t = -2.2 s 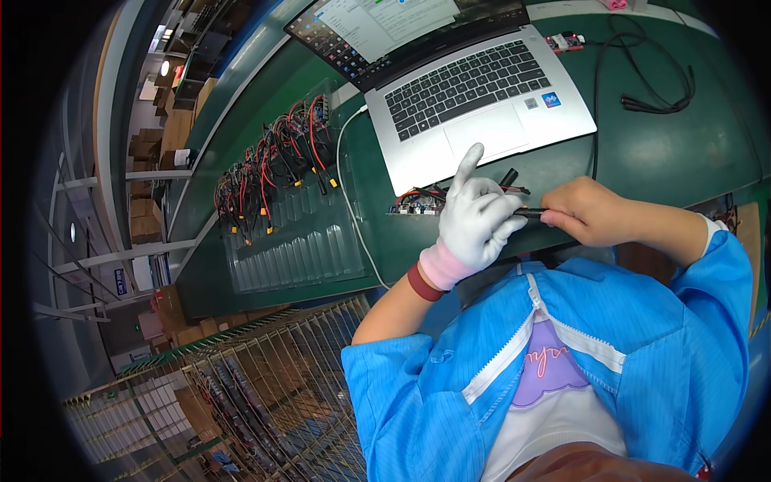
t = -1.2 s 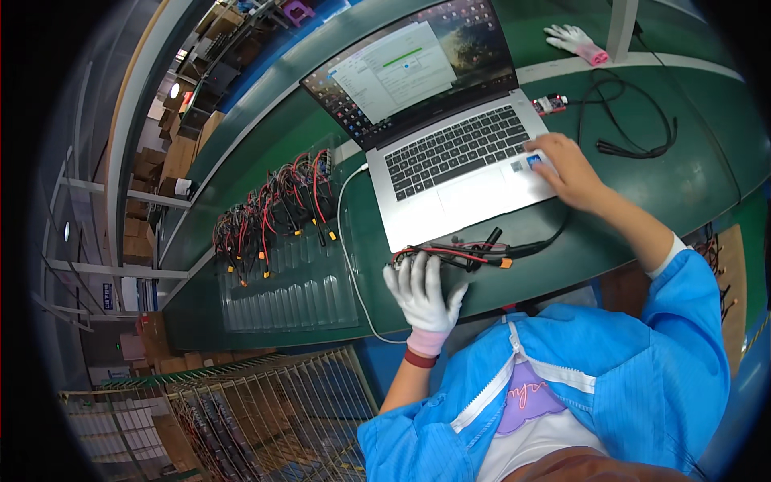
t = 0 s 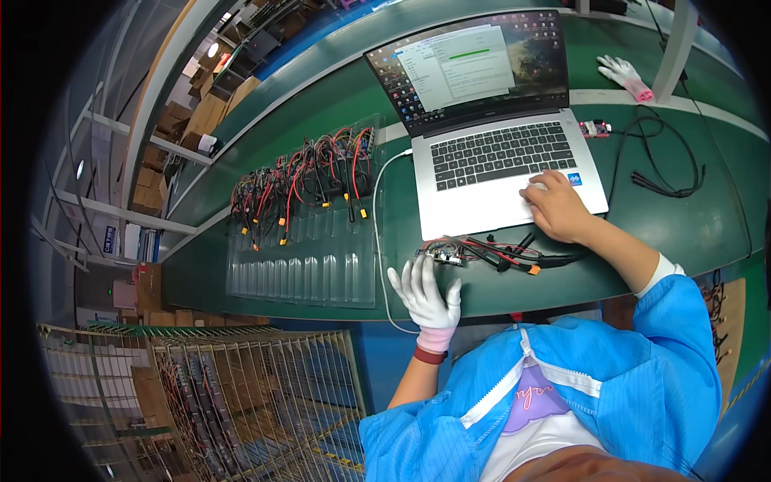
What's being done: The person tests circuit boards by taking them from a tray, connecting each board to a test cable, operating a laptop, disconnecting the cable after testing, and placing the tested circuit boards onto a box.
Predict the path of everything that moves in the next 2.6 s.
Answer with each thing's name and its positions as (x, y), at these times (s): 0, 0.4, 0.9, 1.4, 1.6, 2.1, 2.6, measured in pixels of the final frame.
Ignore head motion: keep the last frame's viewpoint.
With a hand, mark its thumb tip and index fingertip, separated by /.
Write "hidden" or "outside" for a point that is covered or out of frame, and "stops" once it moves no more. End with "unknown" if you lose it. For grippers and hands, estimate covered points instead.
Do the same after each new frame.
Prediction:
right hand: (535, 208)/(528, 196) (539, 205)/(532, 190) (537, 206)/(537, 203) (538, 210)/(540, 209) stops

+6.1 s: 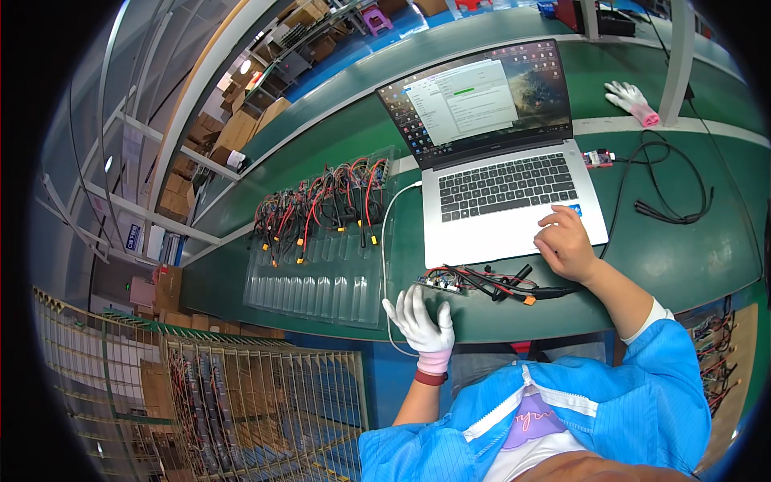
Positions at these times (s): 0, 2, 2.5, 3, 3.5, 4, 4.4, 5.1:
black test cable: (611, 229) (611, 229) (611, 229) (611, 229) (611, 229) (611, 229) (605, 249) (611, 242)
right hand: (537, 242)/(542, 244) (537, 242)/(542, 242) (537, 242)/(542, 244) (537, 242)/(541, 243) (539, 240)/(542, 240) (559, 258)/(550, 239) (540, 301)/(543, 279) (555, 291)/(558, 280)

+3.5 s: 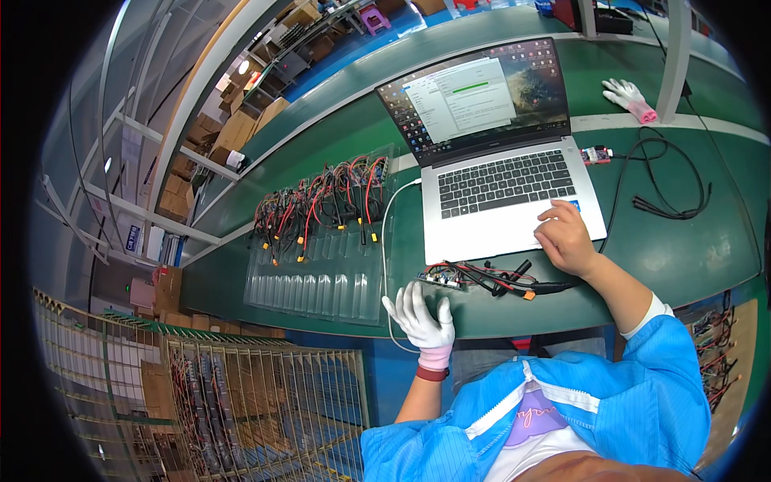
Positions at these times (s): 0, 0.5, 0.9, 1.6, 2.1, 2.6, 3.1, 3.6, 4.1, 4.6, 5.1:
circuit board with wires: (458, 277) (458, 277) (458, 277) (453, 274) (454, 275) (456, 277) (438, 277) (437, 282) (446, 279) (703, 330) (702, 441)
black test cable: (610, 225) (610, 225) (604, 243) (609, 236) (613, 237) (612, 234) (632, 211) (616, 214) stops
right hand: (538, 235)/(541, 235) (559, 253)/(549, 235) (540, 296)/(543, 275) (555, 285)/(557, 275) (561, 294)/(575, 284) (566, 296)/(578, 286) (585, 261)/(593, 251) (486, 289)/(482, 241) (444, 274)/(455, 268) (717, 347)/(714, 341) (713, 446)/(711, 449)

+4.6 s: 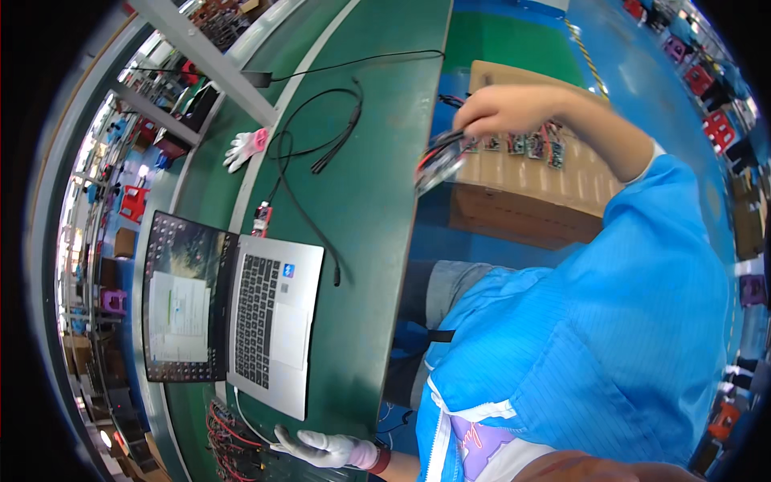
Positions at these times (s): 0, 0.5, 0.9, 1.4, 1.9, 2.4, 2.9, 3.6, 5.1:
circuit board with wires: (442, 158) (590, 139) (576, 145) (559, 145) hidden hidden hidden hidden hidden
circuit board with wires: (236, 425) (236, 425) (236, 425) (236, 425) (236, 425) (236, 425) (226, 417) (198, 467) (304, 409)
left hand: (299, 437)/(276, 428) (310, 420)/(281, 412) (312, 415)/(281, 406) (305, 410)/(280, 406) outside (245, 476)/(238, 472) (235, 411)/(240, 426) (186, 480)/(185, 466) (378, 430)/(374, 408)
right hand: (470, 138)/(466, 139) (599, 122)/(601, 125) (584, 129)/(585, 130) (564, 121)/(564, 120) (469, 102)/(453, 97) (394, 310)/(379, 325) (426, 270)/(408, 279) (351, 322)/(338, 334) (306, 269)/(291, 272)

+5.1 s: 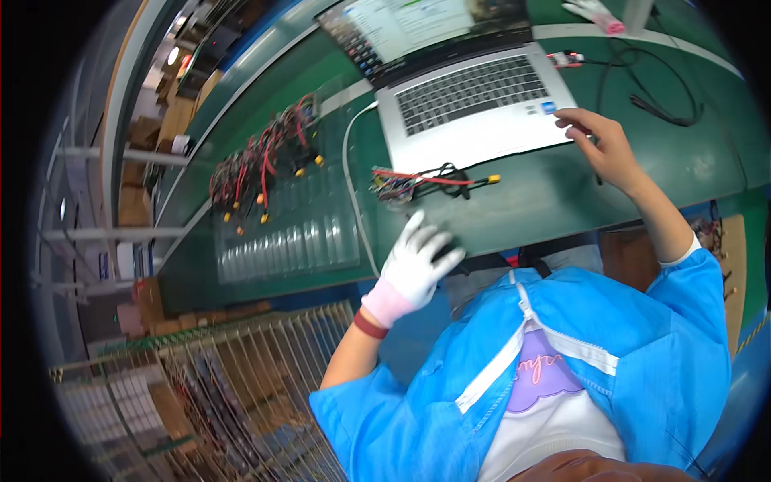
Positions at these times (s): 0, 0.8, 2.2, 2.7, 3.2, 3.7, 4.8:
circuit board with wires: (412, 186) (416, 193) (417, 195) (416, 193) (423, 196) stops
black test cable: (599, 106) (585, 127) (590, 145) (589, 145) (588, 149) (591, 149) (590, 122)
left hand: (432, 269)/(459, 255) (505, 197)/(497, 180) (507, 208)/(502, 190) (509, 205)/(503, 187) (519, 207)/(513, 190) (522, 208)/(519, 189) (448, 224)/(413, 202)
right hand: (569, 129)/(557, 113) (545, 171)/(535, 163) (542, 196)/(544, 199) (542, 196)/(547, 200) (544, 200)/(549, 204) (544, 201)/(548, 203) (549, 90)/(539, 76)

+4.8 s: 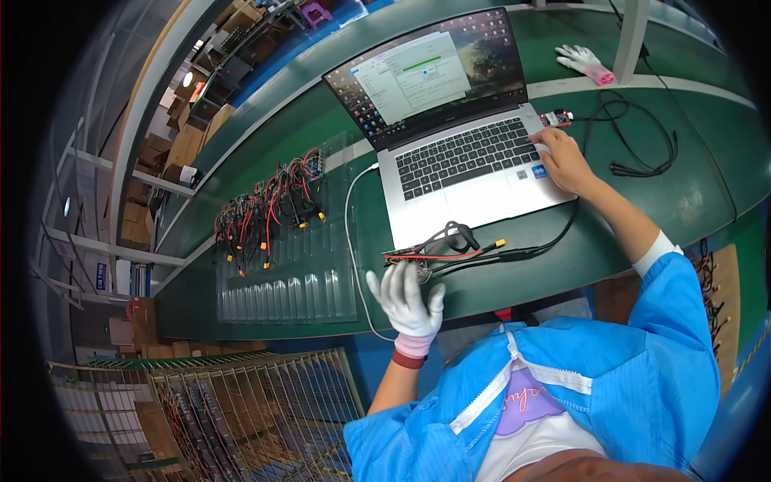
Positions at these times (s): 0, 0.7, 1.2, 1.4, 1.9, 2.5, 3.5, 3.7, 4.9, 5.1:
left hand: (443, 286)/(411, 264) (430, 287)/(397, 269) (427, 287)/(394, 271) stops
right hand: (543, 152)/(535, 138) (511, 208)/(491, 193) (510, 207)/(492, 190) (513, 199)/(497, 185) (508, 201)/(496, 193) (503, 201)/(496, 195) (507, 206)/(497, 193) (506, 208)/(497, 194) stops

